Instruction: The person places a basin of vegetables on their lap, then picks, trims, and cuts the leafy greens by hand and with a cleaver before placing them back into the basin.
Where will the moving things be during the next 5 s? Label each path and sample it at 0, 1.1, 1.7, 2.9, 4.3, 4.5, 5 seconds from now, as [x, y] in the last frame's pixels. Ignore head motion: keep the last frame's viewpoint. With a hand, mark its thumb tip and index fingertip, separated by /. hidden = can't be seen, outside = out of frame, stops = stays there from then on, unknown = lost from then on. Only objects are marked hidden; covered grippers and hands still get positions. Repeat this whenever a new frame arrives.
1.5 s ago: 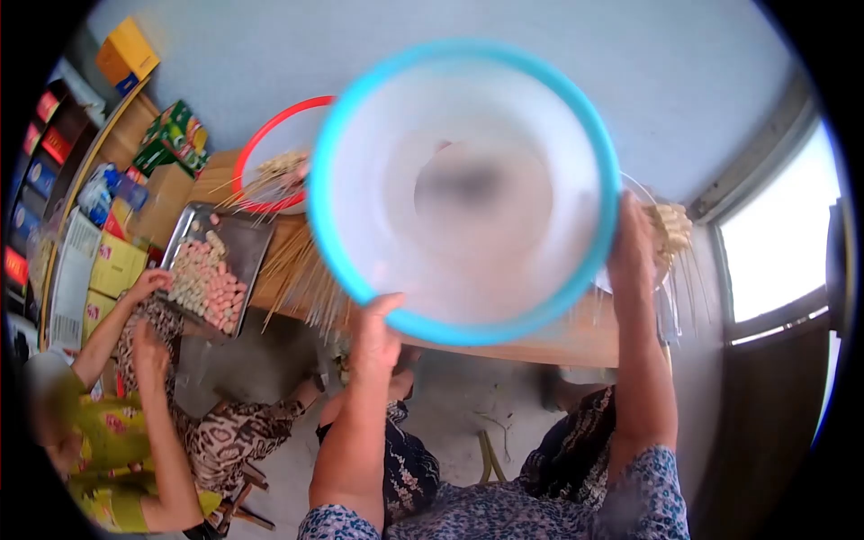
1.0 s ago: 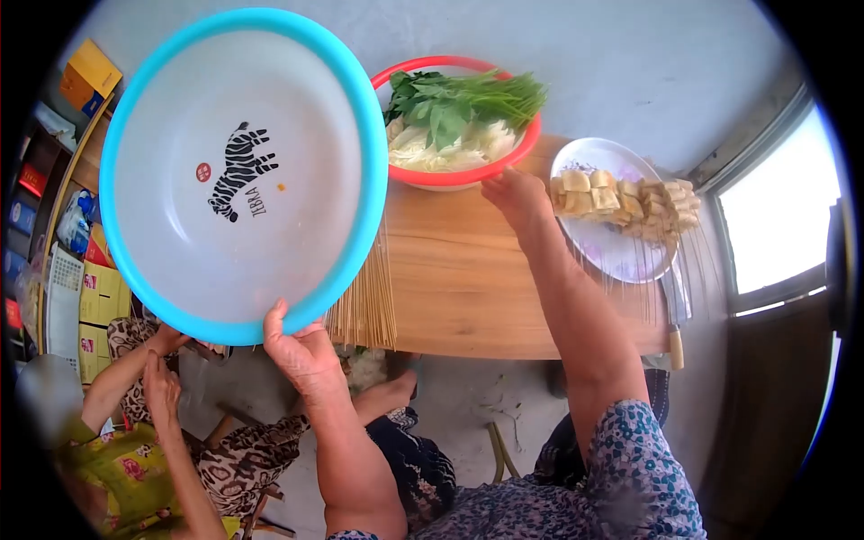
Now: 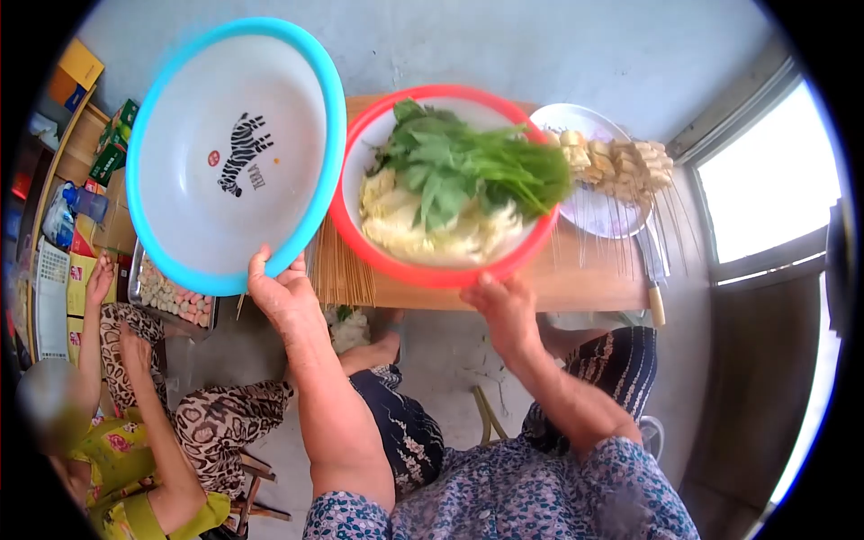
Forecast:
blue-rimmed basin with zebra print: [236, 157] [398, 74] [423, 90] stops
large red-rimmed basin of vegetables: [447, 186] [476, 271] [483, 269] stops
left hand: [262, 244]/[262, 232] [364, 127]/[354, 124] [389, 126]/[382, 124] [377, 241]/[362, 232] [451, 336]/[452, 324] [450, 334]/[451, 323] [554, 303]/[558, 294]
right hand: [484, 274]/[480, 264] [536, 377]/[537, 365] [553, 366]/[545, 362] [576, 362]/[563, 354] [494, 411]/[493, 401] [493, 419]/[492, 409] [517, 412]/[516, 403]

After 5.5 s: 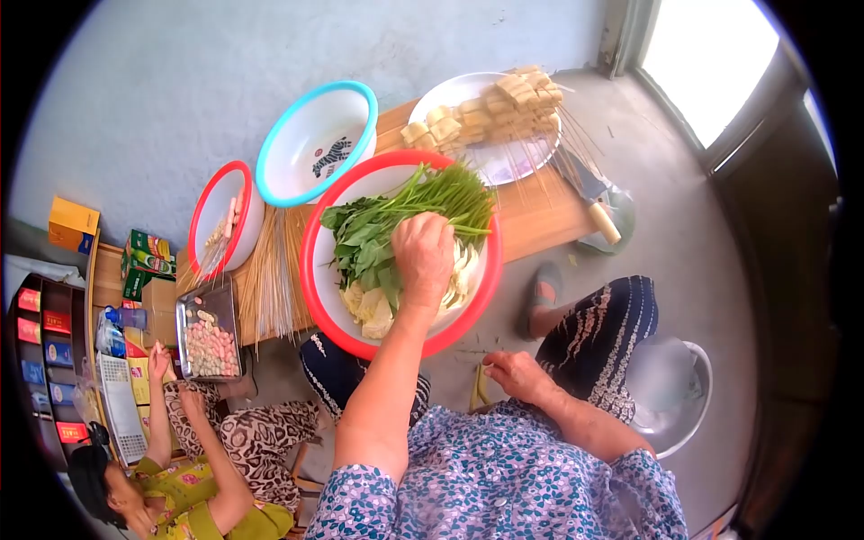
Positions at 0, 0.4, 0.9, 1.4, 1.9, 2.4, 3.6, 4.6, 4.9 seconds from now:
cleaver with wooden handle: [585, 181] [585, 181] [585, 181] [585, 181] [585, 181] [585, 181] [579, 181] [577, 217] [551, 281]
bunch of leafy greens: [397, 254] [377, 261] [381, 296] [414, 347] [430, 356] [458, 378] [471, 385] [457, 383] [468, 387]
left hand: [450, 229]/[448, 221] [351, 234]/[349, 218] [342, 261]/[350, 249] [369, 309]/[385, 293] [433, 327]/[436, 317] [468, 334]/[477, 329] [472, 337]/[478, 328] [448, 330]/[456, 328] [468, 336]/[474, 339]
right hand: [487, 371]/[485, 362] [479, 376]/[479, 367] [472, 378]/[471, 370] [442, 312]/[435, 304] [452, 326]/[446, 316] [476, 322]/[471, 319] [584, 215]/[585, 211] [580, 267]/[582, 254] [542, 341]/[552, 319]

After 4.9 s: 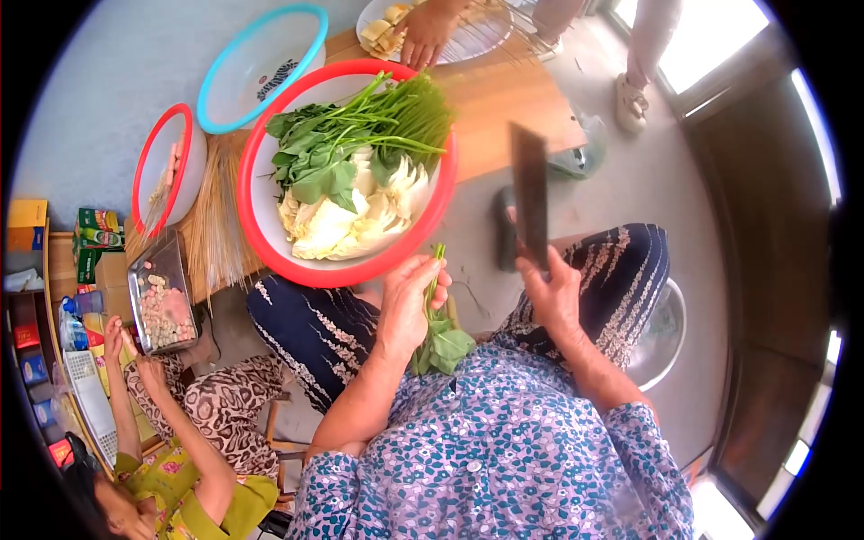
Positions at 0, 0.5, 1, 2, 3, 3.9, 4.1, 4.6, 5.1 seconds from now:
cleaver with wooden handle: [529, 193] [463, 289] [480, 271] [527, 226] [484, 242] [505, 228] [510, 227] [511, 221] [514, 217]
bunch of leafy greens: [437, 321] [453, 335] [452, 335] [330, 215] hidden hidden hidden hidden hidden
bunch of leafy greens: hidden hidden hidden hidden [366, 259] [268, 246] [314, 235] [323, 233] [323, 233]
left hand: [434, 259]/[440, 263] [438, 267]/[450, 269] [466, 277]/[473, 286] [420, 165]/[419, 142] [459, 249]/[453, 246] [334, 196]/[333, 189] [410, 220]/[390, 183] [379, 126]/[379, 113] [409, 103]/[405, 101]
right hand: [521, 264]/[530, 239] [502, 311]/[494, 282] [511, 302]/[505, 278] [524, 283]/[527, 269] [503, 289]/[505, 266] [514, 286]/[515, 270] stops

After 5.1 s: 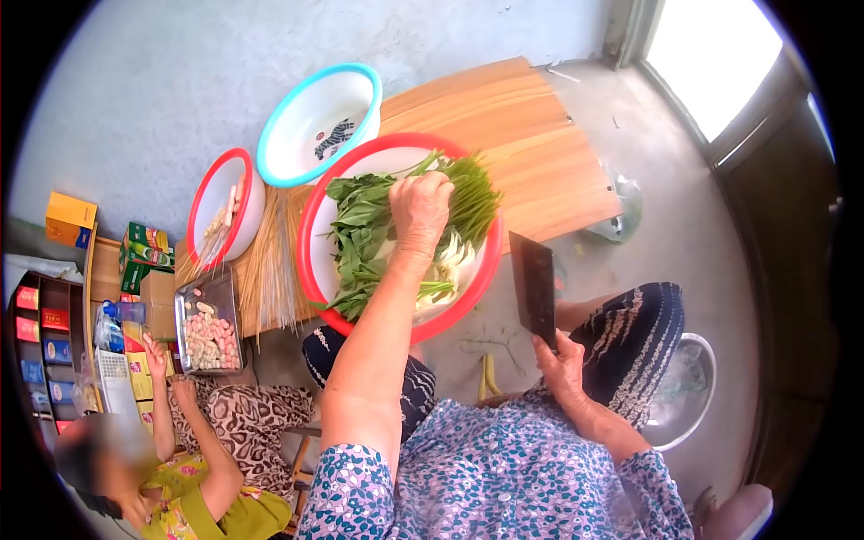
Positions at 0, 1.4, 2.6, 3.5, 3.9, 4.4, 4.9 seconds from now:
bunch of leafy greens: hidden [417, 312] [444, 373] [417, 374] [385, 366] [350, 247] hidden
left hand: [451, 183]/[447, 182] [453, 244]/[459, 256] [505, 326]/[508, 331] [507, 341]/[511, 328] [477, 326]/[484, 314] [408, 222]/[404, 207] [409, 169]/[402, 162]

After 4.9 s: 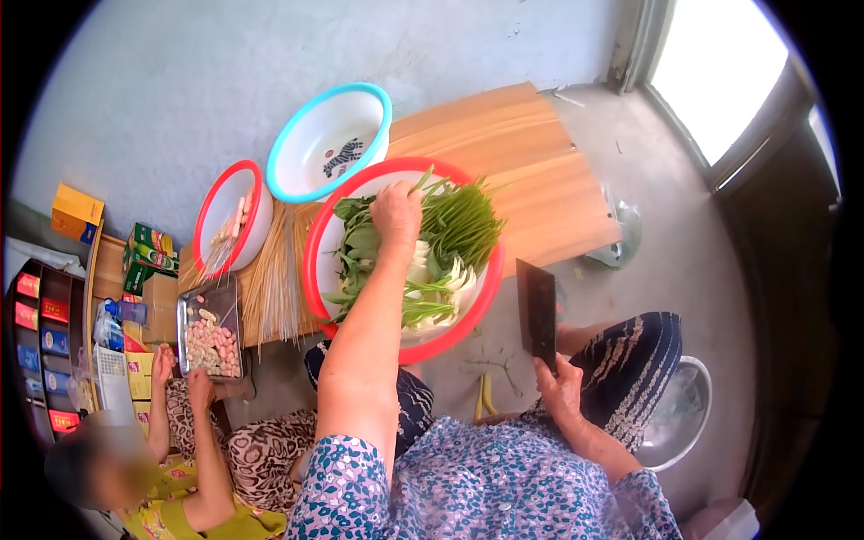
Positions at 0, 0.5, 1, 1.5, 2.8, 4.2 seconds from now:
cleaver with wooden handle: [536, 310] [534, 309] [532, 309] [541, 309] [500, 349] [517, 334]
bunch of leafy greens: hidden [383, 209] [362, 209] [397, 335] [484, 406] [443, 373]
left hand: [422, 197]/[415, 189] [431, 196]/[429, 182] [366, 167]/[368, 167] [414, 271]/[422, 269] [503, 351]/[504, 364] [499, 360]/[503, 351]
right hand: [537, 361]/[538, 356] [533, 361]/[536, 355] [533, 361]/[534, 355] [539, 362]/[543, 353] [529, 382]/[530, 360] [530, 378]/[534, 362]

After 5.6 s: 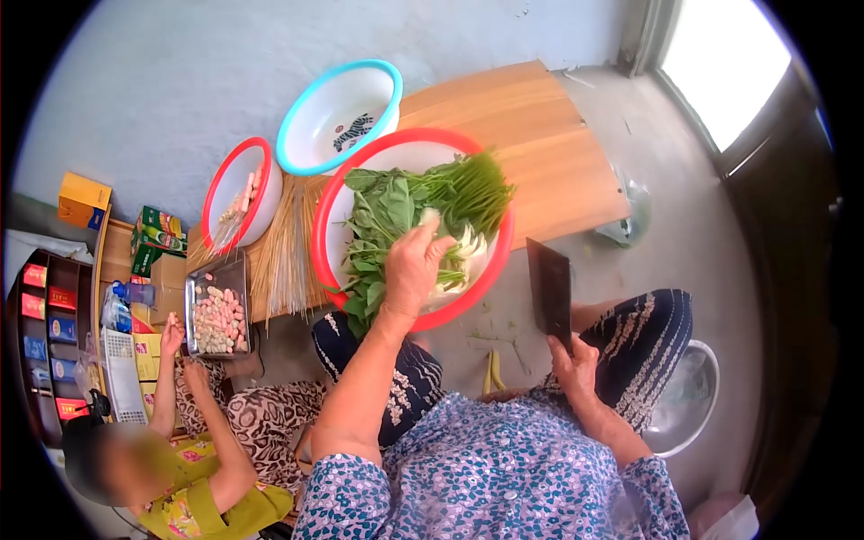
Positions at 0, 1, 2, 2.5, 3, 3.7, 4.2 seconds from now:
bunch of leafy greens: hidden [381, 192] [352, 157] [384, 268] [369, 269] [385, 261] [388, 254]
left hand: [450, 243]/[438, 225] [438, 177]/[436, 173] [310, 105]/[318, 93] [452, 251]/[446, 230] [423, 251]/[424, 239] [459, 238]/[460, 233] [466, 236]/[465, 229]

